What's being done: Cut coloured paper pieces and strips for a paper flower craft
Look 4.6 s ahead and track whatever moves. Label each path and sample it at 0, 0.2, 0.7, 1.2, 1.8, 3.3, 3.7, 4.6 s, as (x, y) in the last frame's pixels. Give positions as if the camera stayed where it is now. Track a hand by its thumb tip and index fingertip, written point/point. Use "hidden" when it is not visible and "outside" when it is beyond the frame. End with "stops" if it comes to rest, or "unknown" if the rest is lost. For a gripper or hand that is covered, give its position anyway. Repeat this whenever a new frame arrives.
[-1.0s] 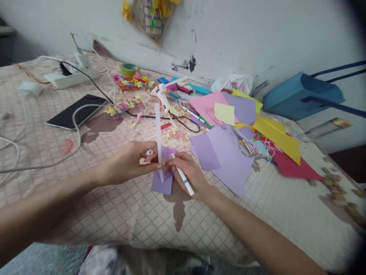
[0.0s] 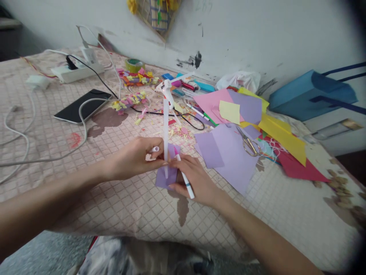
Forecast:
translucent hot glue stick: (166, 139) (167, 138) (172, 143) (175, 147) (178, 150) (179, 151) stops
white marker with pink tip: (184, 175) (184, 176) (184, 176) (185, 175) (204, 179) (184, 187) (184, 187) (192, 179)
white marker cap: (154, 150) (154, 149) (156, 156) (158, 160) (159, 163) stops
left hand: (166, 162)/(154, 160) (166, 162)/(152, 159) (165, 167)/(155, 165) (168, 169)/(158, 169) (167, 172)/(163, 173) (168, 174)/(167, 174) (167, 174)/(168, 173) (167, 175)/(165, 174)
right hand: (172, 186)/(170, 168) (171, 187)/(168, 168) (171, 187)/(168, 166) (173, 184)/(170, 165) (187, 171)/(179, 165) (168, 190)/(168, 171) (169, 190)/(167, 170) (178, 183)/(180, 185)

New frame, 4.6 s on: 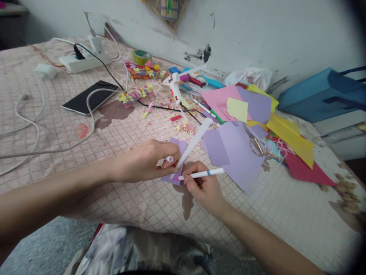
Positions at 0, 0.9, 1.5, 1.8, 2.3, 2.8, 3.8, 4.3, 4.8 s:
translucent hot glue stick: (190, 147) (192, 150) (194, 150) (194, 150) (195, 151) (197, 152) (195, 151) (194, 148) (194, 147)
white marker with pink tip: (199, 175) (197, 172) (195, 163) (190, 157) (183, 149) (178, 145) (199, 153) (199, 189) (198, 187)
right hand: (185, 177)/(186, 179) (184, 175)/(186, 177) (182, 168)/(183, 171) (179, 165)/(181, 168) (172, 168)/(173, 169) (172, 167)/(172, 166) (186, 159)/(187, 161) (183, 188)/(181, 187) (183, 185)/(180, 186)

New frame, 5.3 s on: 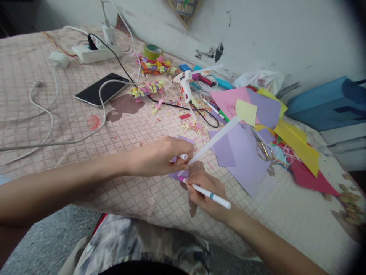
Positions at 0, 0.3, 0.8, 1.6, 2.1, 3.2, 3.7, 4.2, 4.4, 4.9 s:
translucent hot glue stick: (208, 146) (207, 146) (203, 140) (204, 105) hidden hidden hidden hidden hidden hidden
white marker with pink tip: (205, 192) (198, 202) (220, 192) (239, 136) (243, 139) (222, 140) (216, 98) (220, 104) stops
white marker cap: (182, 157) (182, 156) (181, 153) (187, 117) hidden (207, 143) hidden hidden hidden hidden
thin pink paper strip: hidden hidden hidden hidden hidden hidden (204, 122) (204, 124) (203, 125) (234, 109)
left hand: (187, 167)/(180, 167) (186, 166)/(179, 166) (186, 164)/(180, 162) (186, 123)/(184, 121) (193, 135)/(193, 131) (204, 145)/(195, 152) (207, 95)/(209, 94) (188, 122)/(188, 122) (185, 120)/(184, 121) (221, 102)/(223, 99)
right hand: (189, 188)/(186, 186) (187, 191)/(182, 192) (199, 184)/(196, 181) (228, 131)/(224, 134) (235, 134)/(229, 136) (221, 136)/(212, 143) (233, 132)/(217, 136) (232, 133)/(224, 138) (240, 131)/(231, 135) (285, 128)/(273, 130)

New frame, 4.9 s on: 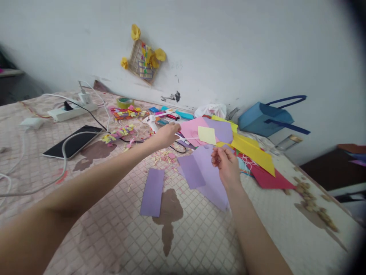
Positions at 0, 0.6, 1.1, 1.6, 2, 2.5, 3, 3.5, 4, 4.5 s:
long purple paper rectangle: (153, 192) (153, 192) (153, 192) (153, 192) (153, 192) (155, 196) (163, 183) (166, 162) (153, 185) (148, 169)
small purple paper rectangle: (191, 171) (191, 171) (191, 171) (190, 173) (216, 149) (222, 151) stops
gold-handled scissors: (225, 161) (226, 161) (211, 151) (194, 161) (230, 146) (226, 144) (195, 158) (195, 159) (184, 166) (178, 175)
left hand: (177, 136)/(179, 133) (158, 178)/(161, 168) (162, 170)/(161, 165) (161, 174)/(161, 168) (155, 167)/(155, 164) (156, 182)/(159, 171) (157, 168)/(152, 167) (156, 149)/(152, 151) (164, 178)/(159, 180) (157, 161)/(149, 165)
right hand: (220, 148)/(216, 150) (224, 162)/(228, 164) (209, 157)/(212, 160) (190, 173)/(197, 165) (217, 147)/(224, 150) (217, 140)/(217, 144) (186, 162)/(187, 167) (184, 165)/(189, 164) (174, 173)/(177, 174) (173, 175)/(172, 185)

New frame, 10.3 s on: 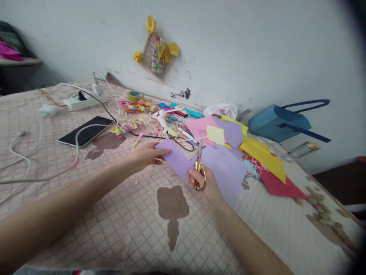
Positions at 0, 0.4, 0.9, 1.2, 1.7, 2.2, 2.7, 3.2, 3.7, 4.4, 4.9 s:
long purple paper rectangle: (176, 159) (160, 180) (157, 157) (158, 156) (158, 157) (158, 156) (158, 156) (158, 157) (158, 157) (157, 158) (159, 161)
gold-handled scissors: (198, 164) (187, 171) (186, 171) stops
left hand: (172, 152)/(170, 150) (169, 172)/(168, 174) (165, 150)/(162, 153) (164, 149)/(161, 151) (165, 148)/(162, 152) (165, 149)/(162, 151) (164, 149)/(162, 151) (164, 149)/(162, 151) (164, 148)/(162, 151) (165, 150)/(162, 153) (167, 154)/(163, 156)
right hand: (189, 169)/(195, 178) (178, 177)/(184, 183) (183, 171)/(181, 183) (180, 173)/(179, 185) (179, 175)/(179, 185) (180, 174)/(180, 185) (179, 175)/(179, 185) (179, 174)/(180, 185) stops

